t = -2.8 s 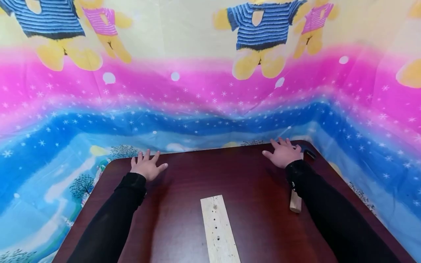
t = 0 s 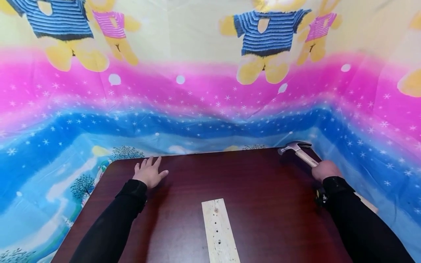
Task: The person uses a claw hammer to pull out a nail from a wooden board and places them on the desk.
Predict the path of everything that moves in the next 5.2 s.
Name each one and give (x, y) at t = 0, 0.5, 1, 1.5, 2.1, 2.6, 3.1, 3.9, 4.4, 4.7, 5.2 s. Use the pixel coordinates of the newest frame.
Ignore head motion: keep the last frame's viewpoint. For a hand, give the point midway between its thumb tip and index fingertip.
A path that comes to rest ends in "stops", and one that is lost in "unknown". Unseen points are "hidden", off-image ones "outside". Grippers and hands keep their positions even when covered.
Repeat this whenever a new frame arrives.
claw hammer with wooden handle: (320, 168) (316, 161) (312, 155) (306, 154) (297, 153) (286, 151) (277, 153) (262, 160) (257, 164) (257, 165) (252, 167)
right hand: (320, 174) (315, 164) (311, 156) (305, 153) (295, 151) (284, 150) (275, 152) (262, 159) (257, 163) (257, 165) (252, 166)

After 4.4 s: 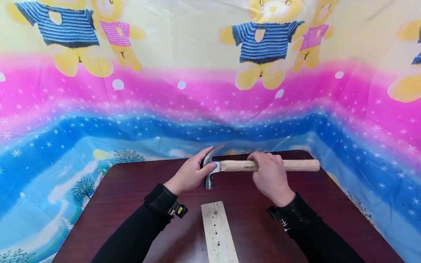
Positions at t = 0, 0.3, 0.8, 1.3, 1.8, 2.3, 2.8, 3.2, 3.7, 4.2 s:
claw hammer with wooden handle: (255, 166) (255, 167) (251, 168) (231, 164) (227, 163) (230, 165) (236, 163) (243, 168) (246, 168) (253, 167)
left hand: (215, 155) (215, 158) (211, 162) (191, 162) (184, 164) (186, 165) (190, 169) (196, 177) (200, 181) (207, 188)
right hand: (255, 165) (255, 166) (250, 167) (258, 177) (249, 174) (253, 160) (263, 152) (269, 148) (270, 144) (273, 141)

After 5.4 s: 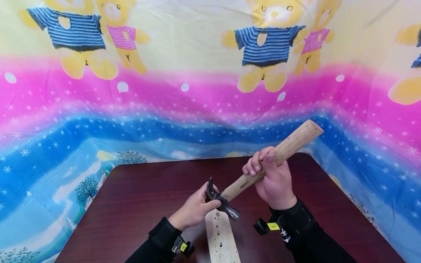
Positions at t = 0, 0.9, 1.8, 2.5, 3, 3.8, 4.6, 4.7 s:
claw hammer with wooden handle: (260, 172) (260, 173) (243, 185) (211, 191) (193, 199) (180, 207) (171, 207) (172, 204)
left hand: (220, 198) (211, 219) (214, 223) (217, 219) (216, 225) (212, 228) (211, 222) unknown
right hand: (266, 160) (263, 164) (232, 181) (202, 204) (186, 213) (176, 219) (168, 218) (168, 216)

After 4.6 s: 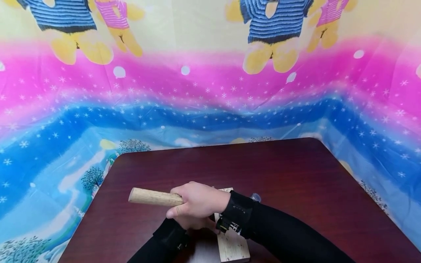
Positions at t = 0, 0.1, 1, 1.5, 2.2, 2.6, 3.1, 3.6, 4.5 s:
claw hammer with wooden handle: (174, 200) (175, 197) (188, 187) (189, 187) (192, 188) (195, 187) (197, 186) (203, 184) (214, 177)
right hand: (172, 211) (171, 209) (181, 198) (181, 197) (181, 197) (186, 197) (188, 196) (193, 195) (207, 188)

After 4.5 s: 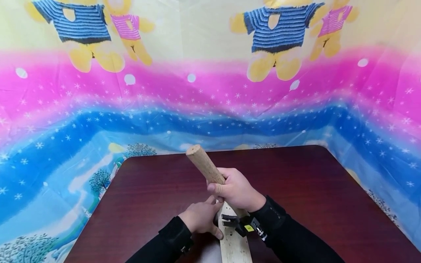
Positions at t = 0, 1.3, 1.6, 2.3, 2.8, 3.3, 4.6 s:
claw hammer with wooden handle: (217, 179) (233, 179) (239, 181) (248, 182) (263, 183) (298, 175) (324, 159)
thin metal nail: hidden (229, 223) (229, 223) (230, 223) (231, 223) (240, 208) (249, 187)
left hand: (226, 218) (225, 218) (225, 218) (225, 218) (225, 218) (225, 219) (250, 191)
right hand: (209, 190) (224, 186) (231, 186) (242, 185) (260, 184) (305, 167) (342, 144)

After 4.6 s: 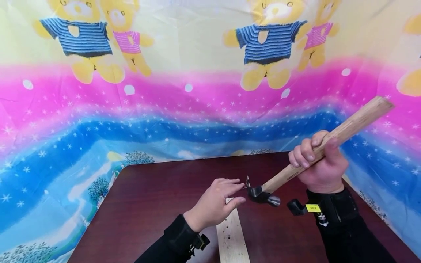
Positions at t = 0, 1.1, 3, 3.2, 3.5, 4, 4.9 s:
claw hammer with wooden handle: (309, 159) (302, 161) (308, 164) (309, 166) (309, 166) (305, 171) (268, 185)
thin metal nail: (244, 188) (239, 187) hidden hidden hidden (121, 248) (121, 248)
right hand: (324, 145) (308, 152) (315, 158) (316, 158) (316, 159) (310, 162) (257, 187)

